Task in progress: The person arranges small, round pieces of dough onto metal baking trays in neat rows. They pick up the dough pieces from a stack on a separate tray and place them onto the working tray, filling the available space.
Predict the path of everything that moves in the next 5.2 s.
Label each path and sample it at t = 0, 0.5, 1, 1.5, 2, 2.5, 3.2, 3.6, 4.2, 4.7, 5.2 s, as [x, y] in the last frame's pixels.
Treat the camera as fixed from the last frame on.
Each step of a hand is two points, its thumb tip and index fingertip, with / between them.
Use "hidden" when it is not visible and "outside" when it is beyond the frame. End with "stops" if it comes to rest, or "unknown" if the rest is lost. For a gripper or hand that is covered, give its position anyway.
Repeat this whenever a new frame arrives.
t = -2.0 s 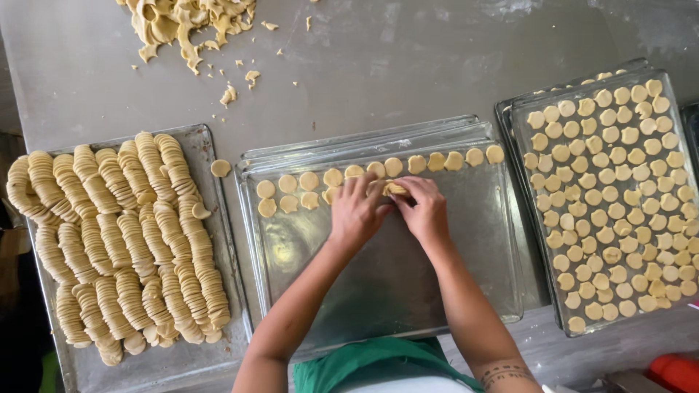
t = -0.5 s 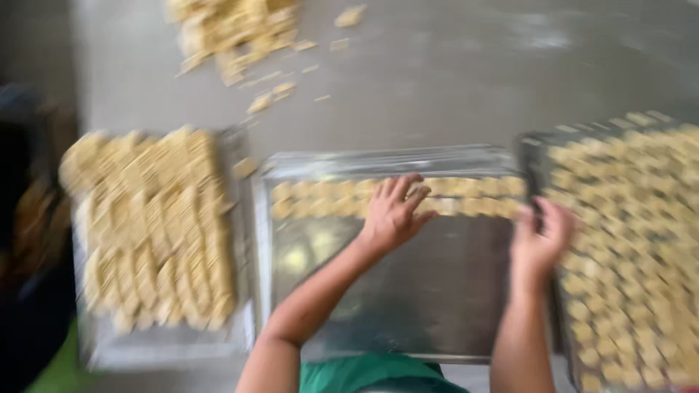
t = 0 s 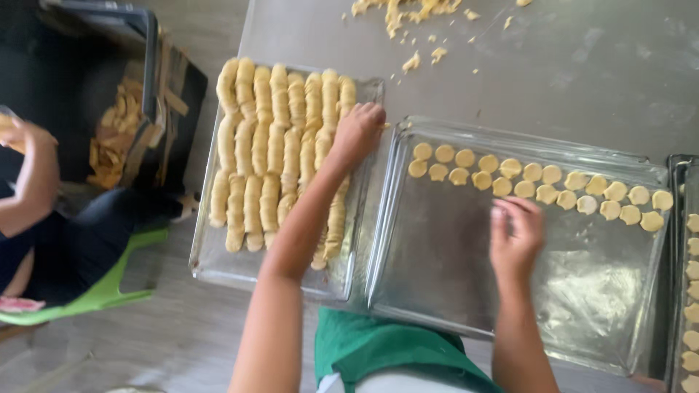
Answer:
single dough round: [384, 124] [339, 160] [427, 204] [421, 195] [421, 205] [410, 200] stops
stack of dough rounds: [333, 238] [333, 238] [341, 257] [416, 228] [453, 230] [469, 223] [493, 232] [498, 232] [536, 234] [541, 240] [569, 250]
left hand: [379, 128]/[375, 123] [318, 259]/[315, 244] [339, 274]/[348, 245] [427, 240]/[432, 208] [420, 219]/[427, 200] [460, 225]/[466, 200] [477, 227]/[479, 204] [486, 232]/[488, 207] [540, 245]/[544, 224] [558, 251]/[563, 229] [592, 261]/[587, 228]
right hand: [494, 210]/[496, 204] [351, 161]/[350, 153] [432, 204]/[439, 193] [429, 246]/[438, 225] [443, 232]/[454, 215] [471, 224]/[485, 212] [499, 233]/[513, 217] [508, 234]/[519, 221] [558, 242]/[570, 232] [571, 245]/[582, 239] [590, 269]/[620, 247]

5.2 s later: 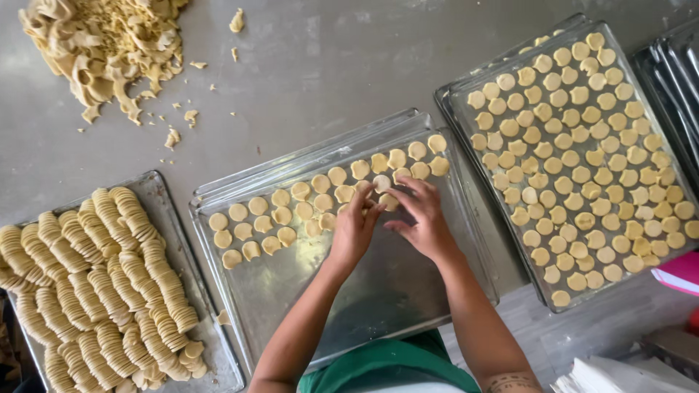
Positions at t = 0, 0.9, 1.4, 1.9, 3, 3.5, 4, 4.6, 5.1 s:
stack of dough rounds: [388, 200] [419, 190] [447, 178] hidden hidden hidden hidden hidden hidden
stack of dough rounds: [182, 314] [182, 314] [182, 314] [182, 314] [201, 300] [271, 275] [305, 248] [332, 236] [363, 233]
single dough round: [223, 318] [223, 318] [223, 318] [202, 324] [236, 270] hidden hidden hidden hidden
left hand: [389, 211]/[373, 183] [417, 207]/[414, 184] [367, 219]/[359, 202] [115, 337]/[96, 333] [165, 319]/[188, 283] [242, 299]/[236, 258] [283, 265]/[271, 245] [320, 260]/[305, 235] [360, 245]/[352, 217]
right hand: [387, 221]/[390, 191] [426, 195]/[428, 183] [443, 183]/[450, 173] [205, 328]/[198, 323] [230, 279]/[225, 267] [253, 302]/[249, 282] [294, 262]/[290, 246] [325, 246]/[325, 231] [364, 236]/[365, 221]

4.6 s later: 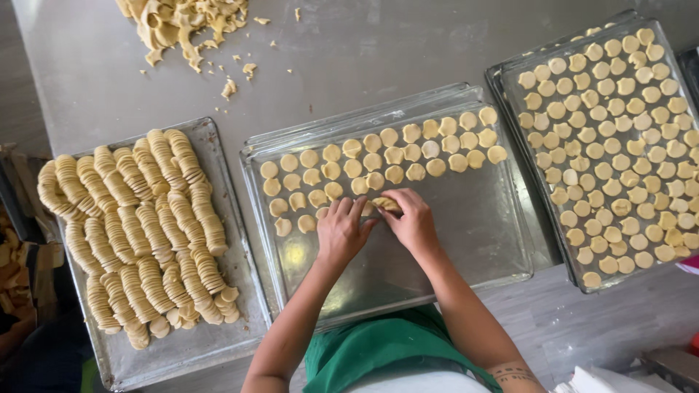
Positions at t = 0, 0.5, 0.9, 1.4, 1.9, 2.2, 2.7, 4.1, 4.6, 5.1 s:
stack of dough rounds: [384, 204] [414, 204] [439, 192] [457, 199] [476, 205] [476, 200] [303, 250] hidden hidden hidden
stack of dough rounds: [214, 238] [214, 238] [214, 238] [214, 238] [214, 238] [214, 238] [214, 248] [326, 257] [357, 249] [401, 234]
left hand: [375, 223]/[364, 197] [414, 213]/[411, 184] [435, 210]/[431, 189] [455, 206]/[455, 186] [453, 197]/[457, 184] [302, 216]/[288, 195] [217, 267]/[204, 241] [312, 270]/[306, 246] [323, 258]/[316, 239] [383, 255]/[372, 229]
right hand: [382, 209]/[385, 194] [419, 205]/[422, 189] [445, 193]/[452, 183] [465, 194]/[476, 188] [484, 213]/[490, 203] [469, 204]/[475, 200] [298, 256]/[294, 244] [319, 264]/[322, 248] [348, 255]/[352, 240] [392, 238]/[400, 226]

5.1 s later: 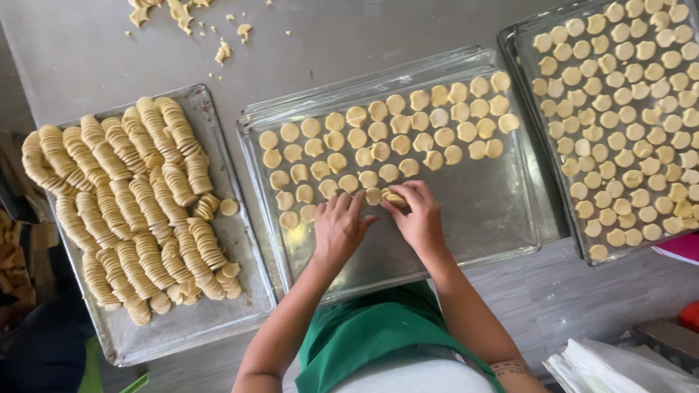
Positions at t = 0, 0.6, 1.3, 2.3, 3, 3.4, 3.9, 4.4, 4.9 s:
stack of dough rounds: [393, 196] [432, 183] [472, 192] [504, 160] hidden hidden hidden hidden hidden
stack of dough rounds: [199, 175] [199, 175] [199, 175] [199, 175] [199, 175] [188, 188] [192, 184] [316, 252] [348, 231]
left hand: [375, 218]/[363, 191] [428, 198]/[424, 172] [438, 178]/[447, 166] [322, 232]/[314, 215] [207, 225]/[202, 204] [198, 202]/[172, 166] [208, 201]/[182, 173] [319, 265]/[314, 219] [333, 243]/[331, 219]
right hand: [384, 200]/[393, 187] [436, 186]/[440, 177] [462, 199]/[467, 185] [506, 168]/[513, 165] [276, 229]/[275, 220] [217, 225]/[216, 212] [316, 224]/[319, 212] [320, 271]/[320, 243] [347, 240]/[349, 222]

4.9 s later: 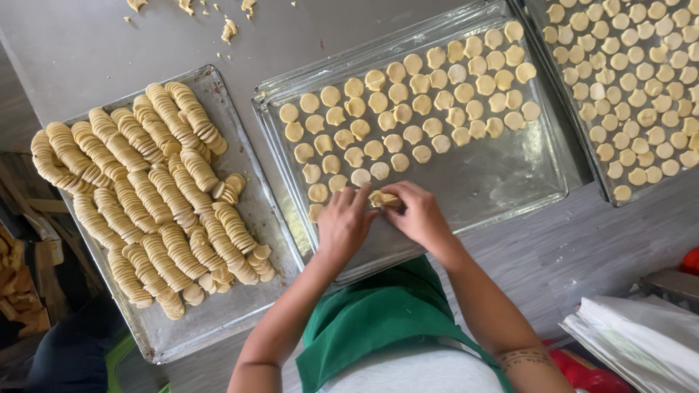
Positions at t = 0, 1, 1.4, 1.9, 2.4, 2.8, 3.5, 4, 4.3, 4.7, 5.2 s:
stack of dough rounds: [384, 200] [444, 176] [468, 165] [483, 165] [507, 164] [550, 157] [406, 190] [320, 231] [342, 225] hidden hidden
stack of dough rounds: [205, 130] [205, 130] [205, 130] [205, 130] [205, 130] [205, 130] [205, 130] [197, 124] [210, 144] [316, 223] [363, 253]
left hand: [370, 213]/[368, 189] [432, 191]/[426, 164] [461, 177]/[461, 159] [482, 164]/[465, 134] [485, 172]/[488, 153] [447, 167]/[445, 150] [216, 145]/[216, 136] [203, 137]/[182, 109] [226, 156]/[209, 127] [300, 228]/[321, 203] [337, 252]/[335, 231]
right hand: [385, 209]/[387, 190] [443, 181]/[448, 167] [465, 171]/[469, 162] [478, 188]/[487, 166] [501, 166]/[509, 154] [538, 158]/[545, 151] [402, 197]/[402, 181] [332, 241]/[329, 228] [347, 229]/[346, 213] [331, 243]/[332, 205] [366, 264]/[364, 240]

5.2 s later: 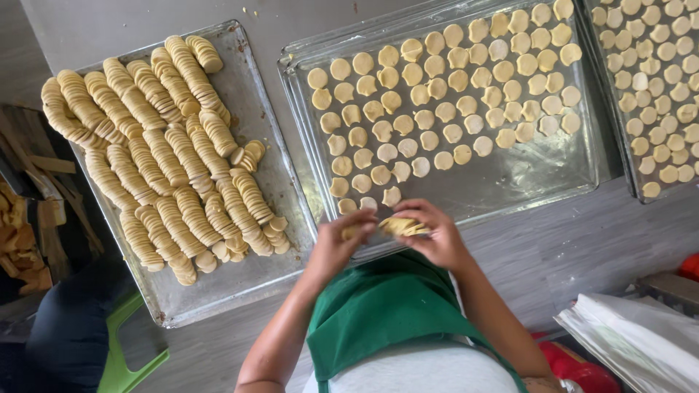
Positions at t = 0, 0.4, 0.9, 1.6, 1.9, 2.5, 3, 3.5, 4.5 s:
stack of dough rounds: [402, 226] [424, 195] [462, 181] [511, 162] [529, 160] [561, 146] [426, 218] [347, 234] hidden
left hand: [369, 226]/[367, 205] [348, 208]/[339, 192] [396, 209]/[386, 186] [482, 183]/[482, 158] [502, 171]/[501, 152] [496, 167]/[491, 156] [408, 222]/[385, 172] [343, 242]/[332, 225] [282, 216]/[266, 200]
right hand: [398, 238]/[397, 215] [419, 207]/[422, 186] [453, 191]/[457, 171] [492, 172]/[501, 157] [512, 172]/[522, 157] [543, 155]/[553, 147] [420, 225]/[417, 209] [356, 237]/[355, 224] [390, 196]/[398, 180]

